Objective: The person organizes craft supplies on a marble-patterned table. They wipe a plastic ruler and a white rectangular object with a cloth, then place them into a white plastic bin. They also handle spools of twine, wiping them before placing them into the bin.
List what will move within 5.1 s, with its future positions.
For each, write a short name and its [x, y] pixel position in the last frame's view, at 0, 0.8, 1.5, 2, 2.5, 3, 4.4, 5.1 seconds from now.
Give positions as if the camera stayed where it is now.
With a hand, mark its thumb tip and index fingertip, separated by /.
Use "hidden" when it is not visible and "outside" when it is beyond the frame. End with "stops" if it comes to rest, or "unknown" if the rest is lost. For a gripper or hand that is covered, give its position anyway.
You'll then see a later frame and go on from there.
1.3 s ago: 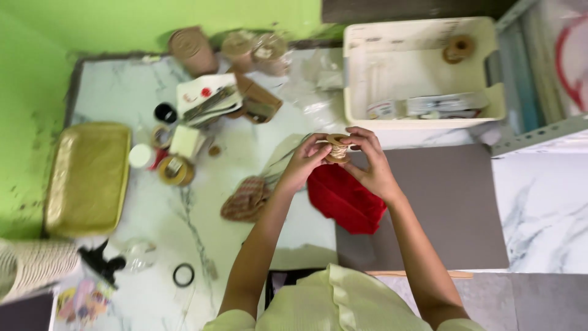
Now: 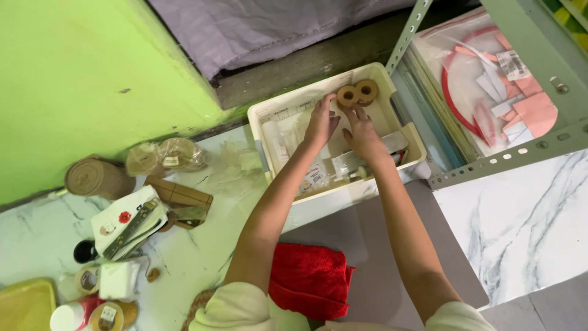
brown spool of twine: [347, 97] [310, 134] hidden hidden hidden hidden hidden hidden
left hand: [338, 117]/[334, 96] [179, 281]/[173, 273] outside outside outside outside outside outside
right hand: [344, 133]/[342, 108] [189, 291]/[169, 279] outside outside outside outside outside outside

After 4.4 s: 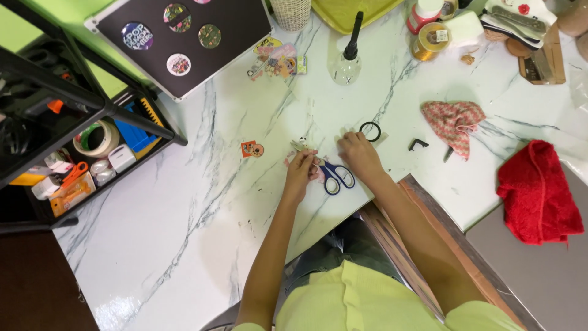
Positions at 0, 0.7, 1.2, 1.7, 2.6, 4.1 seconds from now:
clear plastic ruler: [317, 133] [316, 130] [310, 125] [223, 173] outside outside
small flat white plastic scraper: [344, 136] [342, 139] [331, 143] [247, 169] outside hidden
left hand: [310, 156]/[316, 154] [317, 158]/[321, 159] [314, 153]/[319, 156] [233, 177]/[235, 188] [8, 287]/[2, 261] outside
right hand: [340, 159]/[339, 144] [343, 164]/[344, 143] [338, 155]/[343, 145] [243, 171]/[239, 162] outside [11, 94]/outside

